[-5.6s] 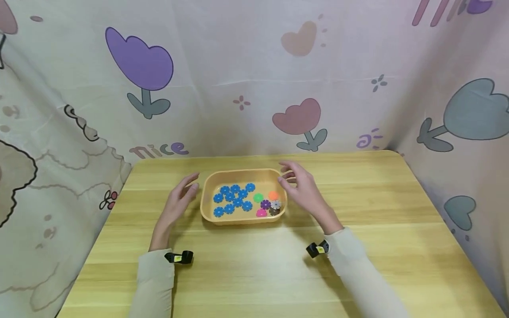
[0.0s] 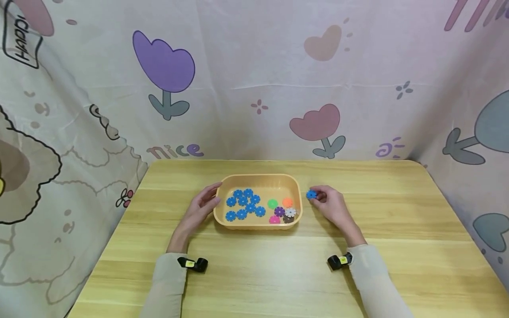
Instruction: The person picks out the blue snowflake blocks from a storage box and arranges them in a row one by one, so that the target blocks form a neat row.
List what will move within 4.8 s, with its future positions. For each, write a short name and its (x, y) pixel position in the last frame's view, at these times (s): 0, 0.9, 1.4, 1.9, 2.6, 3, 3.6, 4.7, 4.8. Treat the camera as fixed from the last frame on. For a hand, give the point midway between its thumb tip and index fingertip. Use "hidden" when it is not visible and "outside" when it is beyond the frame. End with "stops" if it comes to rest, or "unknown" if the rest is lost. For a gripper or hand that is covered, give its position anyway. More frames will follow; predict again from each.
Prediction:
blue snowflake block: (260, 211) (260, 211) (260, 211) (260, 211) (260, 211) (260, 211) (259, 211) (277, 193) (281, 192)
right hand: (308, 196) (307, 197) (308, 188) (288, 189) (256, 202) (252, 212) (253, 212) (271, 195) (275, 195)

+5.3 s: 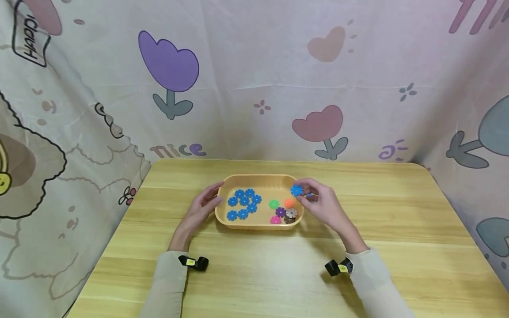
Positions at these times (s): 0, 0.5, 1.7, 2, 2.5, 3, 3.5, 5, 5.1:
blue snowflake block: (297, 190) (312, 186) (323, 197) stops
right hand: (291, 193) (308, 188) (319, 199) (319, 199) (319, 200) (320, 196) (312, 187) (252, 195) (251, 196)

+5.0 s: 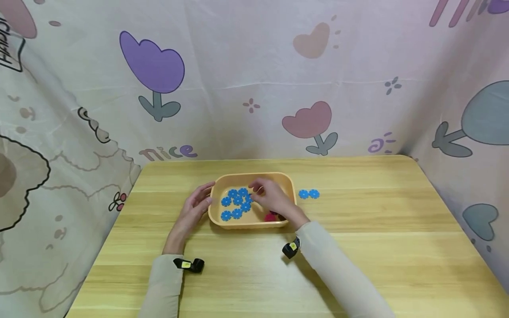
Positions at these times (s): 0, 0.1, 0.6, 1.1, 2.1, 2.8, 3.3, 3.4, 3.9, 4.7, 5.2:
blue snowflake block: (249, 198) (249, 198) (250, 199) (251, 197) (274, 186) (306, 185) (324, 186) (326, 187) (328, 193) stops
right hand: (245, 194) (244, 195) (244, 200) (245, 196) (267, 186) (303, 187) (321, 188) (323, 189) (324, 195) stops

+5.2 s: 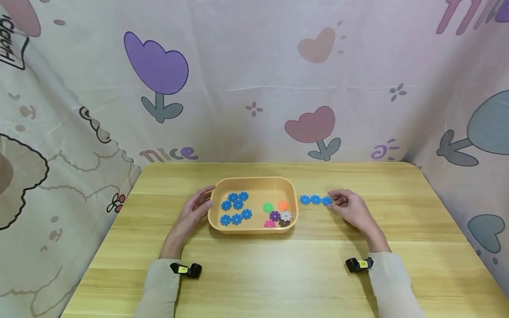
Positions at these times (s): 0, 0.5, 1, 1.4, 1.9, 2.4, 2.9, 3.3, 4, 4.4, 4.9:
blue snowflake block: (247, 214) (247, 214) (247, 214) (247, 214) (247, 214) (247, 214) (247, 214) (246, 214) (248, 212) (251, 204) (262, 196)
right hand: (326, 202) (325, 203) (325, 199) (320, 192) (301, 192) (266, 197) (244, 204) (239, 213) (241, 212) (244, 203) (256, 196)

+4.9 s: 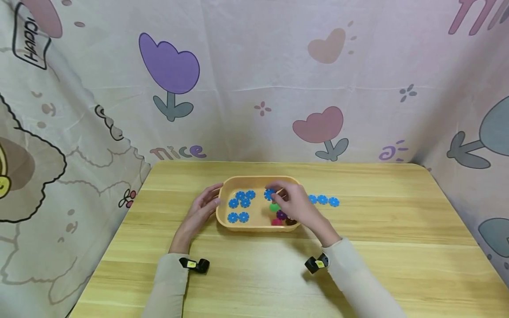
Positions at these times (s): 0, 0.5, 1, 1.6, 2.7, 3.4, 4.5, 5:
blue snowflake block: (270, 194) (287, 189) (314, 191) (340, 194) (345, 203) (344, 201) (344, 201) hidden
right hand: (263, 194) (282, 191) (310, 193) (337, 195) (343, 205) (342, 203) (342, 194) (321, 188)

